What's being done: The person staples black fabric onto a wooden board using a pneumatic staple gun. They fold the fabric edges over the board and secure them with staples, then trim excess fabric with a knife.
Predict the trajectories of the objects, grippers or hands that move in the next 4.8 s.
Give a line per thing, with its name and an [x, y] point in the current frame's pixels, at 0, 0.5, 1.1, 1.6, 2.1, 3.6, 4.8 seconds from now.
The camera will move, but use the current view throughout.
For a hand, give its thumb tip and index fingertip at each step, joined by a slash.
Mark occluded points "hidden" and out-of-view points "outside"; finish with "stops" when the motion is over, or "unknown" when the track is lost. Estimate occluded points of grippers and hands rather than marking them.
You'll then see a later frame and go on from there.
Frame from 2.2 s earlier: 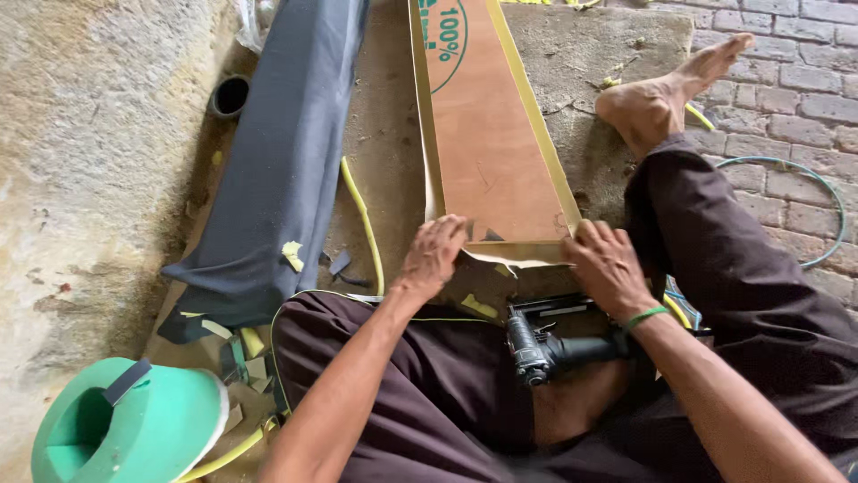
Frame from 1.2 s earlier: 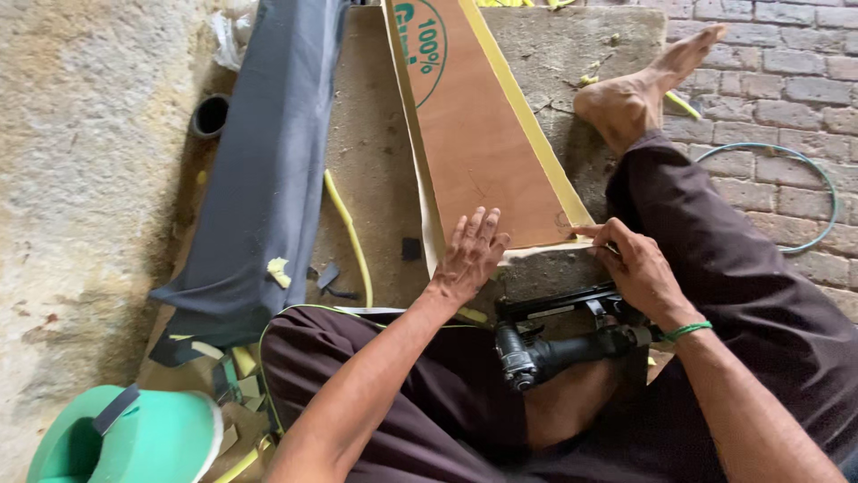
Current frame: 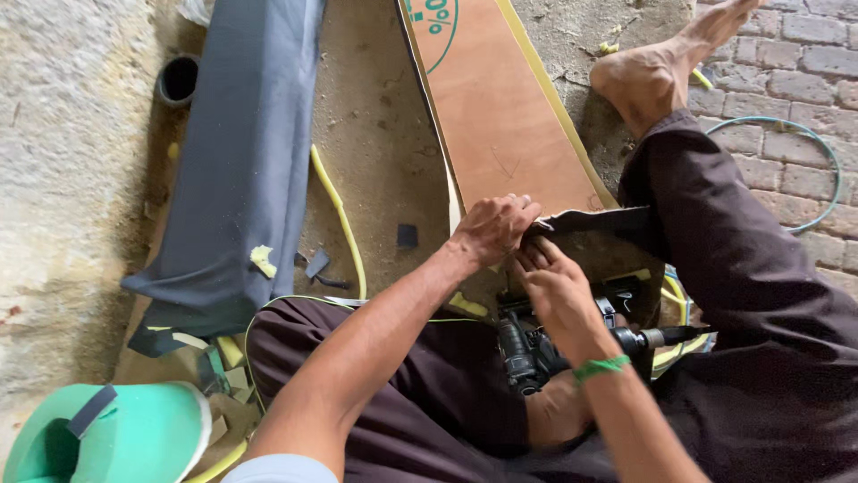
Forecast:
wooden board with black fabric edges: [493, 94] [496, 96] [493, 105] [493, 106] [492, 98] [575, 126] [525, 128]
black pneumatic staple gun: [570, 342] [566, 338] [607, 253] [597, 242] [565, 339] [570, 350] [611, 283]
left hand: [524, 218]/[524, 220] [513, 214]/[526, 200] [539, 205]/[529, 180] [537, 211]/[526, 180] [507, 235]/[499, 217] [602, 258]/[594, 240] [515, 243]/[494, 243]
right hand: [528, 278]/[528, 239] [590, 353]/[549, 307] [595, 263]/[618, 251] [583, 252]/[602, 243] [547, 382]/[533, 315] [610, 244]/[597, 227] [589, 300]/[594, 275]

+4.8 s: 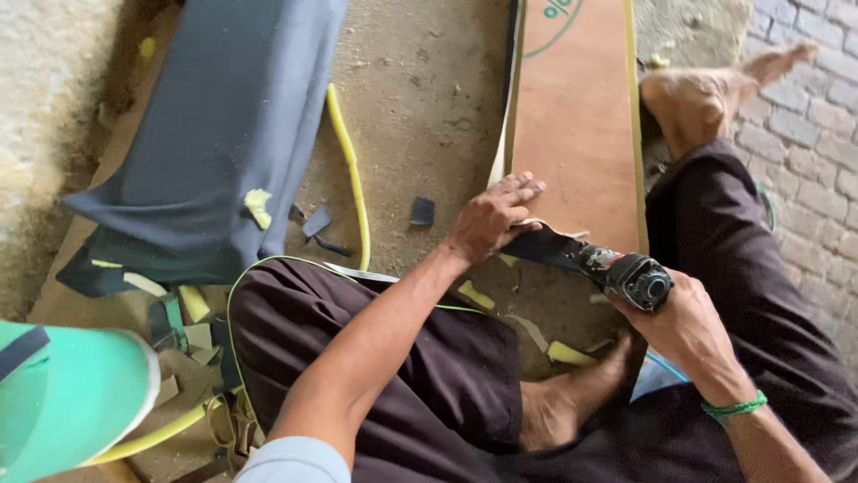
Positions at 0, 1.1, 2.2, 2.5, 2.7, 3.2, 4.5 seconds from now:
wooden board with black fabric edges: [576, 107] [582, 102] [578, 106] [586, 119] [612, 129] [567, 131] [742, 121]
black pneumatic staple gun: [630, 284] [605, 253] [549, 354] [542, 358] stops
left hand: [539, 229]/[515, 225] [537, 218]/[524, 218] [542, 212]/[539, 195] [550, 218]/[546, 210] [541, 266]/[536, 266] [610, 268]/[581, 252] outside
right hand: [612, 299]/[620, 274] [580, 263]/[594, 250] [532, 399]/[523, 334] [598, 308]/[567, 298] [608, 292]/[592, 283] [750, 299]/[648, 247] [818, 240]/[753, 175]

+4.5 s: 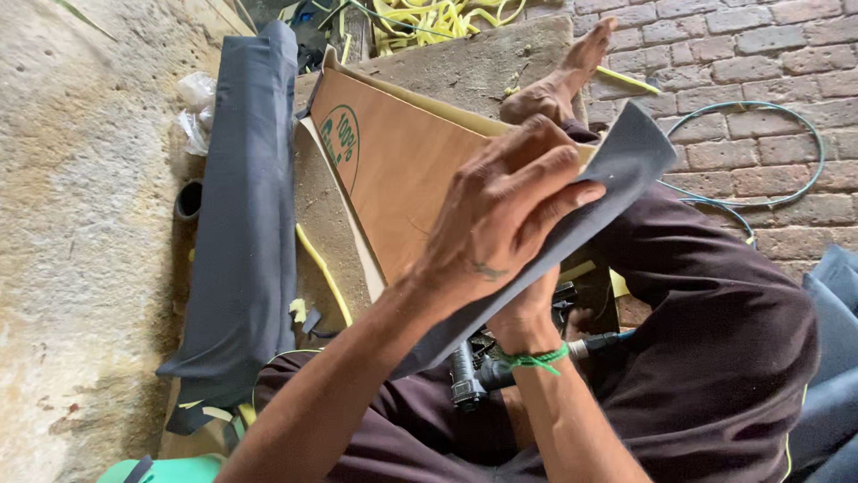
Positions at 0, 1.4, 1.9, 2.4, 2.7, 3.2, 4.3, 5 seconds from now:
wooden board with black fabric edges: [409, 174] [394, 190] [365, 185] [378, 186] [380, 195] [384, 202] [380, 207] [376, 201]
black pneumatic staple gun: [496, 373] [496, 373] [497, 364] [520, 308] [520, 285] [519, 285] [526, 276] [518, 271]
left hand: [603, 183]/[587, 174] [564, 226]/[550, 227] [495, 270]/[493, 265] [498, 275]/[496, 258] [485, 267]/[499, 257] [481, 264]/[498, 256] [488, 269]/[488, 265] [485, 265]/[494, 256]
right hand: [559, 209]/[510, 182] [460, 346]/[499, 286] [504, 394]/[475, 356] [532, 334]/[521, 300] [507, 303]/[524, 299] [511, 305]/[532, 301] [522, 296]/[542, 299] [520, 291]/[531, 289]

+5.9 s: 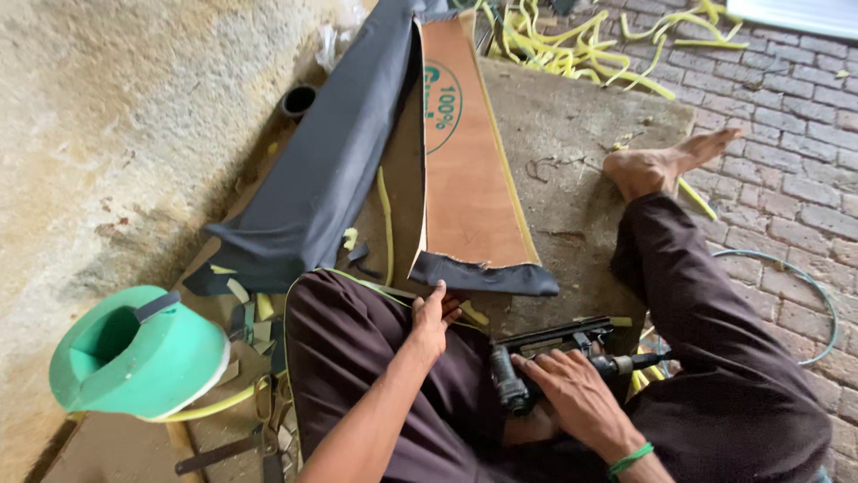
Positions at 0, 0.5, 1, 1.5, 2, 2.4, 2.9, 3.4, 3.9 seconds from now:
wooden board with black fabric edges: [466, 161] [478, 152] [480, 253] [394, 290] [394, 290] [394, 290] [394, 290] [394, 290] [371, 284]
black pneumatic staple gun: [547, 365] [544, 370] [548, 378] [562, 384] [551, 379] stops
large brass-handled scissors: [272, 432] [272, 432] [272, 432] [272, 432] [243, 478] outside [375, 430] [485, 362] [396, 315]
left hand: [441, 283]/[440, 289] [488, 240]/[477, 244] [364, 314]/[368, 303] [237, 436]/[245, 428] outside/[251, 466] [222, 453]/[231, 445] [373, 405]/[377, 406] [330, 306]/[320, 281] [296, 325]/[288, 322]
right hand: [545, 395]/[517, 354] [531, 401]/[513, 346] [545, 412]/[519, 357] [570, 413]/[549, 364] [479, 428]/[458, 376] [360, 441]/[338, 400] [447, 442]/[428, 418] [515, 416]/[536, 382] [428, 353]/[436, 308]

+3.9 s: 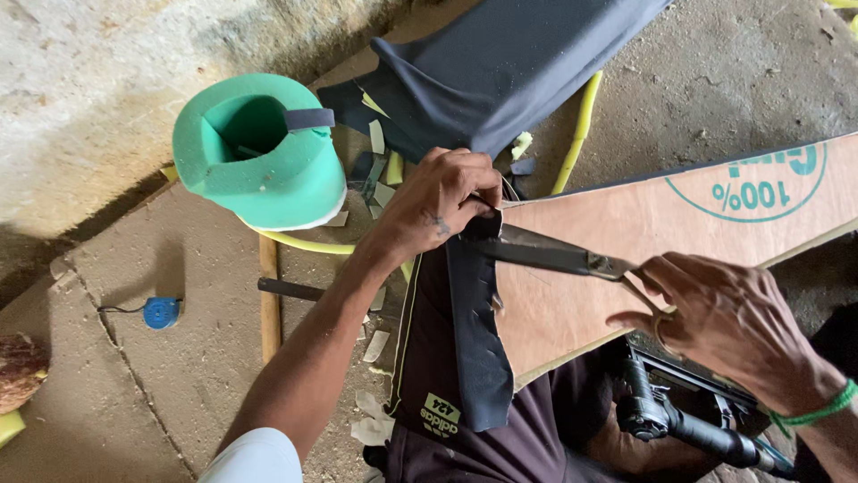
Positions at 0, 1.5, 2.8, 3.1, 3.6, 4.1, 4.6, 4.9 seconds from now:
wooden board with black fabric edges: [664, 241] [677, 255] [719, 217] [725, 299] [663, 272] [647, 258] stops
large brass-handled scissors: [597, 266] [499, 318] [624, 393] [615, 396] [600, 369] [562, 329] [553, 316] [540, 310]
left hand: [490, 213]/[489, 206] [413, 229]/[420, 221] [486, 265]/[485, 235] [446, 222]/[449, 213] [444, 290]/[430, 236] [419, 273]/[415, 261] [406, 274]/[414, 267] [406, 276]/[412, 271]
right hand: [615, 329]/[649, 288] [528, 348]/[520, 387] [626, 453]/[593, 457] outside/[591, 446] [641, 421]/[652, 437] [610, 371]/[640, 387] [599, 349]/[618, 365] [594, 344]/[616, 368]

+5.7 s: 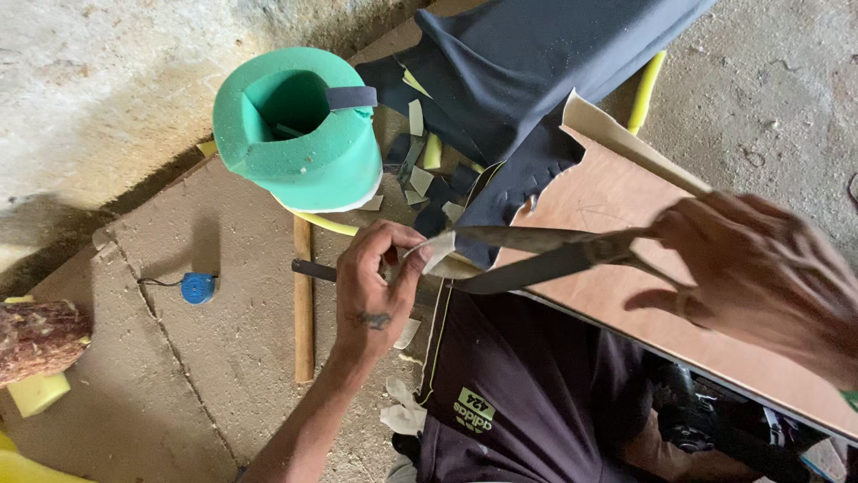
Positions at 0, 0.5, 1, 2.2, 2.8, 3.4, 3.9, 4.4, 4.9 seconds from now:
wooden board with black fabric edges: [704, 275] [708, 282] [708, 282] outside [807, 213] [681, 201] [677, 208] [658, 218] [633, 223]
large brass-handled scissors: [590, 251] [532, 252] [622, 437] [681, 469] [662, 448] [673, 454] [675, 373] [567, 272] [558, 276]
left hand: [426, 243]/[419, 245] [416, 240]/[407, 241] [677, 191]/[688, 110] outside [720, 213]/[721, 196] [420, 162]/[416, 172] [424, 312]/[420, 313] [404, 241]/[398, 208] [404, 230]/[394, 225]
right hand: [648, 310]/[667, 242] [570, 286]/[586, 250] [631, 462]/[659, 463] outside outside outside [667, 450]/[716, 431] [610, 332]/[638, 279] [602, 328]/[621, 294]

